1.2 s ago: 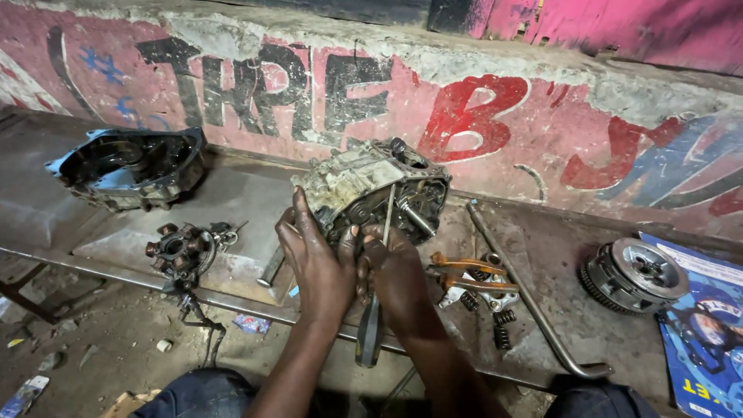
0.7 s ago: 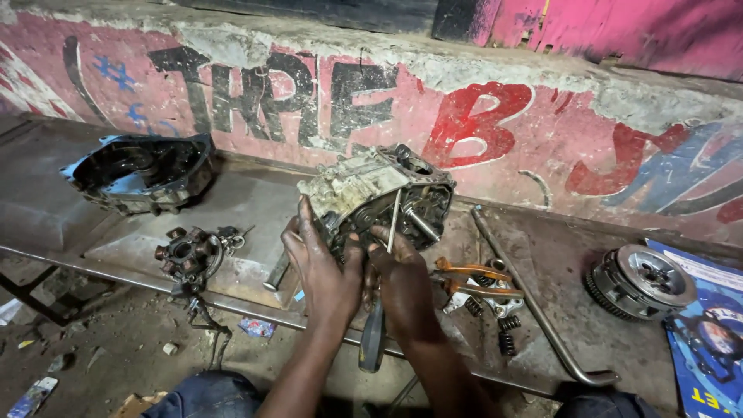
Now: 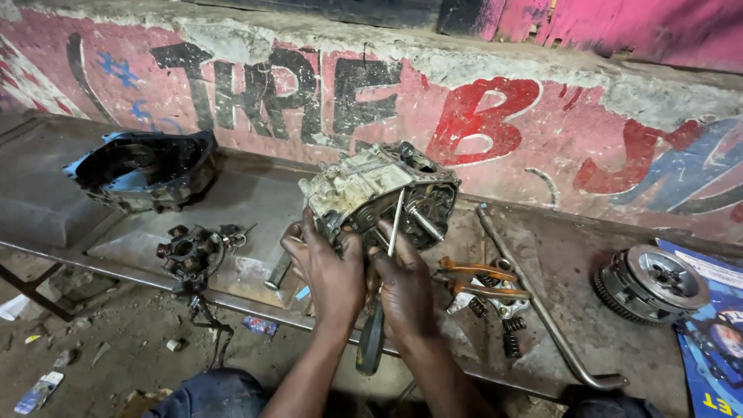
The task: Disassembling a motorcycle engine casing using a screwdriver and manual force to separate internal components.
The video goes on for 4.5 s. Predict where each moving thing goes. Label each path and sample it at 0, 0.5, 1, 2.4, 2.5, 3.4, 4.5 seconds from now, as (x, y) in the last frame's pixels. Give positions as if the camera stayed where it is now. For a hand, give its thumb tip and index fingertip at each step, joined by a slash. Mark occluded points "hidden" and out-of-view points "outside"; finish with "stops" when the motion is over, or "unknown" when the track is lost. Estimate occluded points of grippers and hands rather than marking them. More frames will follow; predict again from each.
black-handled screwdriver: (384, 282) (382, 283) (387, 278) (436, 271) (460, 250) (500, 247) (534, 262)
left hand: (354, 238)/(303, 218) (352, 236)/(308, 207) (344, 236)/(305, 207) (361, 240)/(343, 186) (363, 237)/(348, 194) (369, 238)/(355, 188) (266, 198)/(266, 179)
right hand: (372, 252)/(379, 219) (378, 254)/(376, 223) (373, 247)/(374, 221) (429, 237)/(420, 234) (452, 217)/(439, 223) (484, 246)/(481, 240) (473, 196)/(464, 194)

